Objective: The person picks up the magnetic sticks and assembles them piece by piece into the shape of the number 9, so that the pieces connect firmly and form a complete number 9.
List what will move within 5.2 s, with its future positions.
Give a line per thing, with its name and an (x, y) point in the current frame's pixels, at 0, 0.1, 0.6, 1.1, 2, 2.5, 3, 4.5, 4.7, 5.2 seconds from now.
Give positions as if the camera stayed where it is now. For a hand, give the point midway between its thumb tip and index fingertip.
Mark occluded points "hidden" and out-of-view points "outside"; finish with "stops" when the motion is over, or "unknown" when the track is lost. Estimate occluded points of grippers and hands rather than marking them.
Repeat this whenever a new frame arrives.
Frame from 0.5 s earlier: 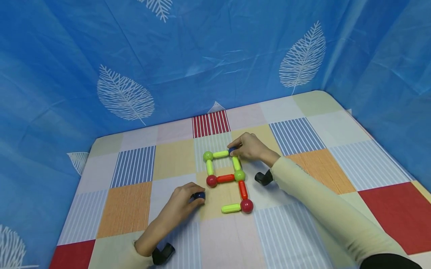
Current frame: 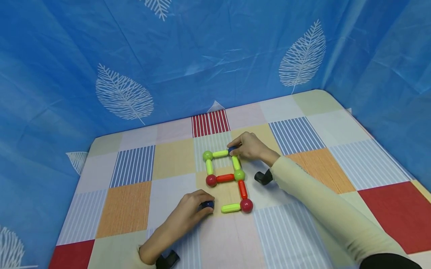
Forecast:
blue magnetic ball: (209, 205) (211, 206) (215, 207) (215, 207) (215, 207) (215, 206) hidden (216, 210) stops
right hand: (230, 150) (230, 150) (230, 151) (231, 151) (229, 154) (228, 198) (229, 212) (229, 211) (229, 209) (238, 151)

